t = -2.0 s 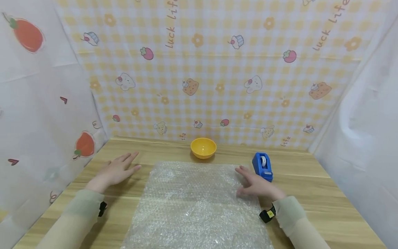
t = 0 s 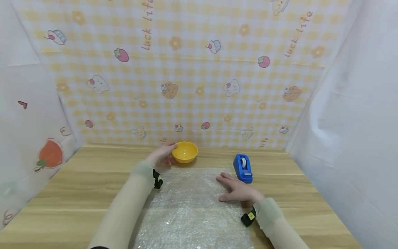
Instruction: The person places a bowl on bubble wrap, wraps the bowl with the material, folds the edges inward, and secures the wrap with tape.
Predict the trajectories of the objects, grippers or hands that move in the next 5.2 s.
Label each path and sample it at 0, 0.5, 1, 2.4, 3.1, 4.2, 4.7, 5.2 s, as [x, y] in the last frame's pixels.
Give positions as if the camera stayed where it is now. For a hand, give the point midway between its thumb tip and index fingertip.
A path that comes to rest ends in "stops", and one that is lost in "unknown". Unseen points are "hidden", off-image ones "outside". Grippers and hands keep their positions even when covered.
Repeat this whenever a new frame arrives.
yellow bowl: [185, 152] [185, 152] [184, 151] [185, 170] [186, 189] stops
left hand: [173, 145] [171, 148] [171, 148] [173, 165] [174, 181] [169, 178] [162, 196] [162, 203]

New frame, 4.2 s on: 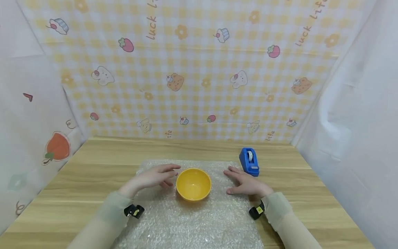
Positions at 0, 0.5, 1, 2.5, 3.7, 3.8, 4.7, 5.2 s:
left hand: [176, 172] [169, 190] [169, 197] stops
right hand: [224, 182] [224, 183] [225, 181] [228, 168] [237, 169] [237, 167] [223, 163] [210, 175]

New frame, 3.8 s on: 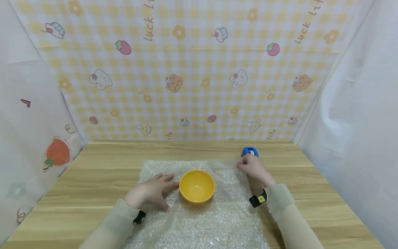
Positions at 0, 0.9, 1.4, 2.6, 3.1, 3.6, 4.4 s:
clear bubble wrap sheet: [196, 206] [196, 207] [195, 207] [193, 208] [191, 209] [189, 209] [188, 211]
left hand: [172, 199] [172, 199] [172, 199] [172, 197] [172, 197] [178, 185] [200, 189]
right hand: [239, 168] [224, 164] [212, 177] [193, 201] [193, 211] stops

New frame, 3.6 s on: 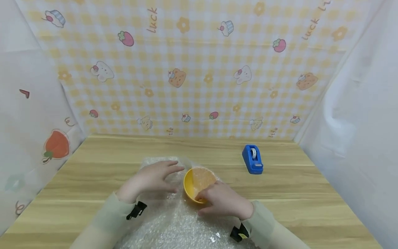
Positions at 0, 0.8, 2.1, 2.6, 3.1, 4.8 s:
clear bubble wrap sheet: [190, 206] [189, 208] [190, 208] [191, 208] [192, 208] [181, 208]
left hand: [179, 181] [201, 186] [201, 194] unknown
right hand: [194, 210] [193, 209] [215, 189] [235, 183] [227, 199] [214, 189]

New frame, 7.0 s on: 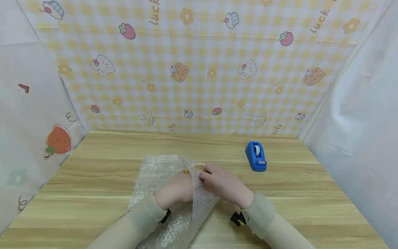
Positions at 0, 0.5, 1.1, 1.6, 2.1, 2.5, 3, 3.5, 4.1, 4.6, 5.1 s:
clear bubble wrap sheet: [180, 206] [180, 205] [181, 206] [179, 204] [179, 205] [178, 205] [177, 204] [173, 203] stops
right hand: [200, 183] [201, 186] [197, 188] [198, 191] [198, 193] [199, 197] stops

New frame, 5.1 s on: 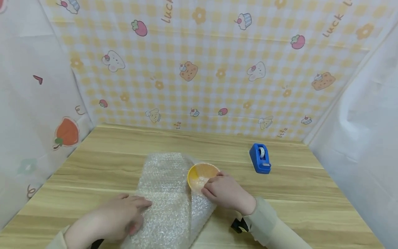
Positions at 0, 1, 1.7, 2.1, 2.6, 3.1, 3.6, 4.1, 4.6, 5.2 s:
clear bubble wrap sheet: [175, 201] [184, 195] [194, 191] [197, 188] [201, 185] [203, 186] [202, 187] [203, 187] [202, 187] [198, 186]
left hand: [123, 234] [155, 197] [175, 187] [188, 181] [198, 181] [200, 182] [203, 184] [202, 188] [202, 190] [180, 178]
right hand: [202, 195] [203, 195] [205, 196] [209, 195] [203, 191] [205, 192] [209, 197] [210, 190] [198, 186] [198, 191]

